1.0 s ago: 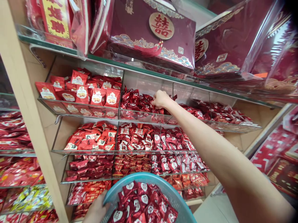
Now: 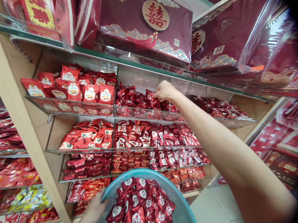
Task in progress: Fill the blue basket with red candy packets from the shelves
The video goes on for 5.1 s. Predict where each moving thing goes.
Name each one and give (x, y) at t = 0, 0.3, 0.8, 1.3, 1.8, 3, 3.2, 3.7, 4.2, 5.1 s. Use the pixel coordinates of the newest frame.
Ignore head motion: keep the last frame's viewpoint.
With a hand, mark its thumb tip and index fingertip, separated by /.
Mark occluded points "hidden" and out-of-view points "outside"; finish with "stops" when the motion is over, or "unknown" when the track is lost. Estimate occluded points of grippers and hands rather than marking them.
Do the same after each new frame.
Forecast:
blue plastic basket: (145, 213) (143, 218) outside outside outside outside outside outside (146, 206) (146, 198)
red candy packet: (151, 97) (151, 97) (136, 205) outside outside outside outside outside hidden hidden
right hand: (153, 97)/(156, 96) (158, 103)/(159, 106) (145, 204)/(147, 210) outside outside (134, 218)/(139, 219) (128, 216)/(138, 221) outside/(137, 220) (140, 152)/(145, 158) (137, 112)/(144, 106)

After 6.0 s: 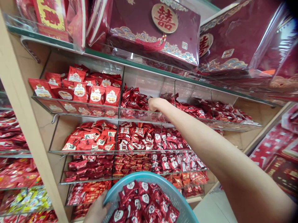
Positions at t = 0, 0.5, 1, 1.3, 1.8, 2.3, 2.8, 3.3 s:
blue plastic basket: (149, 208) outside outside stops
red candy packet: hidden (161, 105) (162, 185) (150, 218) (151, 216) (151, 220) (153, 215) hidden

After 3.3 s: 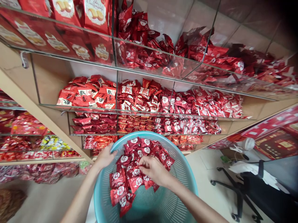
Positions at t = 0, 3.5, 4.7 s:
red candy packet: hidden (211, 75) (114, 183)
right hand: (140, 167)/(140, 169) (223, 70)/(205, 86) (111, 178)/(111, 175)

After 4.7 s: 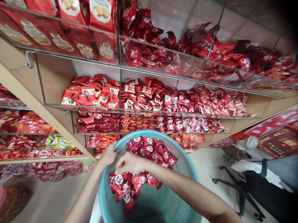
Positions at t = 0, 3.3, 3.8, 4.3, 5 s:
blue plastic basket: (149, 181) (150, 155) (149, 162) (147, 177) (148, 181)
right hand: (116, 176)/(115, 173) (164, 65)/(168, 58) unknown

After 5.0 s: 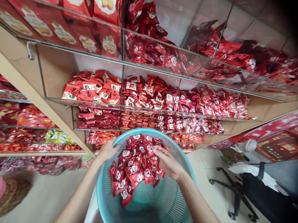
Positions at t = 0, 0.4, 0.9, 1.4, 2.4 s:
red candy packet: (156, 155) (126, 165) (112, 173) (131, 156) (129, 173)
right hand: (155, 150)/(153, 150) (128, 168)/(133, 167) (113, 177)/(116, 175) (132, 158)/(138, 161) (129, 166)/(133, 165)

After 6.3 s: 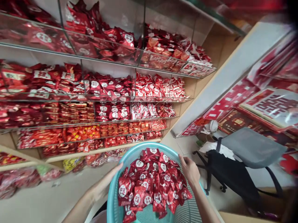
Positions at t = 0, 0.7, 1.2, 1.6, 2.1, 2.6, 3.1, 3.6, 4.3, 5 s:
blue plastic basket: (153, 189) (143, 182) (140, 159) (141, 155) (152, 157) (169, 153) (165, 146) (162, 146) (162, 139) (159, 139)
left hand: (123, 163)/(132, 164) (106, 165)/(114, 161) (145, 123)/(138, 130) (141, 125)/(135, 129) (146, 125)/(140, 129) (160, 127)/(153, 130) (156, 120)/(150, 124) (152, 118)/(148, 125) (152, 116)/(149, 123) (150, 117)/(146, 125)
right hand: (180, 155)/(181, 159) (166, 145)/(168, 149) (157, 128)/(159, 132) (153, 126)/(155, 129) (159, 128)/(159, 127) (172, 129)/(171, 126) (169, 121)/(167, 120) (167, 122)/(166, 121) (168, 120)/(166, 119) (164, 121)/(162, 120)

